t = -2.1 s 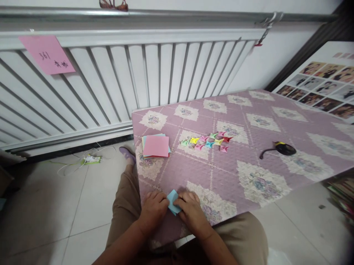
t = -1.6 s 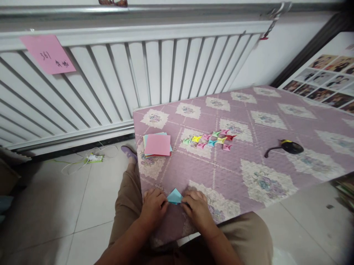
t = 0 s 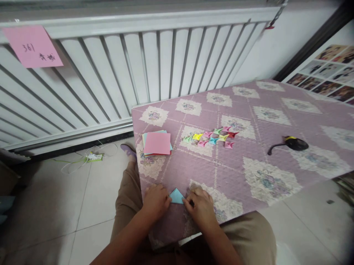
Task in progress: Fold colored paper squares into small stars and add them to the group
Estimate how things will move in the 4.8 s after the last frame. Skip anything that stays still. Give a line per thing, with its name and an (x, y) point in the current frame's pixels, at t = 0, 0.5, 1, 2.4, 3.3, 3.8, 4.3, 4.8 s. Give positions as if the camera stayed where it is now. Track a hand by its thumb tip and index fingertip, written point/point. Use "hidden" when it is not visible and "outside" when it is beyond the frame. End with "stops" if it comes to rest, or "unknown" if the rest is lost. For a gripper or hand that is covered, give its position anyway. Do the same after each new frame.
left hand: (169, 197)/(166, 199) (169, 197)/(166, 199) (174, 202)/(176, 201) (173, 200)/(179, 200) (166, 199)/(164, 202) (165, 197)/(164, 200) (171, 209)/(176, 202) (174, 214)/(179, 202)
right hand: (185, 198)/(189, 203) (185, 198)/(188, 203) (185, 199)/(188, 202) (177, 207)/(173, 203) (179, 209)/(174, 202) (180, 208)/(174, 202) (180, 208)/(173, 204) (185, 212)/(178, 204)

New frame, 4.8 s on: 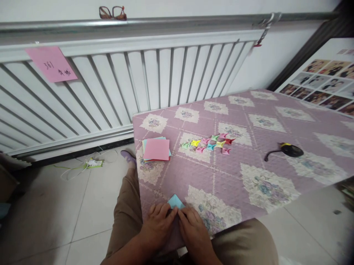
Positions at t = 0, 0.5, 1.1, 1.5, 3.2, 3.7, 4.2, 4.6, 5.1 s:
right hand: (183, 218)/(177, 210) (184, 206)/(183, 196) (173, 194)/(176, 177) (178, 190)/(181, 177) unknown

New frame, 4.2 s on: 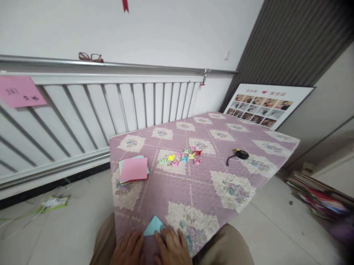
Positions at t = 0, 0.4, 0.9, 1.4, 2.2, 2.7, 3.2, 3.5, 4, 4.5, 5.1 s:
light blue folded paper: (154, 227) (155, 224) (155, 224) (152, 226) (144, 216) (148, 230) (149, 234) (146, 242) (146, 251) (151, 258) outside
left hand: (137, 250)/(144, 237) (148, 245)/(156, 232) (145, 244)/(154, 231) (144, 235)/(150, 229) (146, 222)/(147, 208) (150, 228)/(153, 215) (148, 241)/(152, 227) (145, 244)/(149, 231) (140, 253)/(148, 224) (149, 260)/(151, 224) outside
right hand: (158, 248)/(154, 232) (158, 247)/(153, 233) (164, 234)/(159, 228) (159, 232)/(154, 228) (153, 220)/(151, 226) (152, 225)/(154, 233) (152, 228)/(156, 236) (149, 239)/(154, 242) (151, 247)/(143, 253) (152, 263)/outside outside

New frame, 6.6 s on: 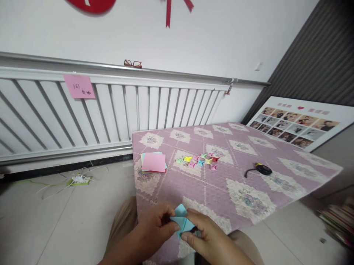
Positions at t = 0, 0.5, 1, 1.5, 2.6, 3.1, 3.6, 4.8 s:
light blue folded paper: (182, 220) (178, 217) (177, 217) (181, 222) (177, 219) (175, 207) (175, 210) (178, 217)
left hand: (177, 226)/(174, 224) (174, 223)/(174, 208) (177, 218)/(179, 232) (180, 222)/(180, 237) (169, 222)/(167, 234) (175, 215)/(175, 215) (173, 213)/(174, 212) (173, 222)/(170, 229)
right hand: (183, 234)/(177, 231) (183, 218)/(190, 227) (183, 216)/(188, 226) (186, 210)/(190, 222) (184, 208)/(186, 221) (185, 206)/(182, 217) (181, 216)/(179, 227) (186, 208)/(182, 210)

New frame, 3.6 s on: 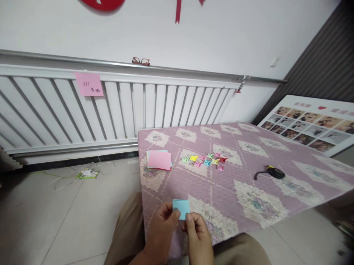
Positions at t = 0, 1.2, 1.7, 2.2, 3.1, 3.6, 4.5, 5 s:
light blue folded paper: (181, 208) (184, 215) (185, 215) (181, 217) (175, 220) stops
left hand: (180, 211)/(180, 210) (179, 220)/(176, 226) (181, 222)/(177, 229) unknown
right hand: (187, 214)/(185, 225) (193, 207)/(188, 208) (189, 206)/(188, 214) (184, 211)/(183, 212) (178, 215)/(177, 218) (182, 220)/(179, 217) (179, 215)/(178, 214) (178, 216)/(180, 218)

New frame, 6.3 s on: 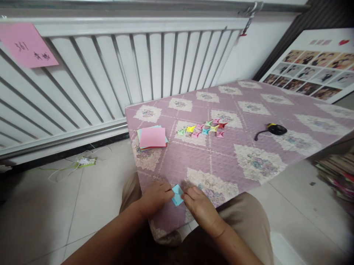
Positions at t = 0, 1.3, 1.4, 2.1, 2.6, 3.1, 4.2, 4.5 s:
left hand: (170, 195)/(170, 198) (170, 206)/(174, 197) (170, 206)/(173, 197) (169, 203)/(172, 192) (166, 202)/(170, 191) (171, 199)/(172, 198) unknown
right hand: (183, 198)/(181, 201) (184, 205)/(179, 197) (180, 205)/(176, 197) (172, 213)/(174, 199) (175, 214)/(173, 199) (176, 211)/(174, 198) (186, 196)/(182, 187) (185, 197)/(182, 185)

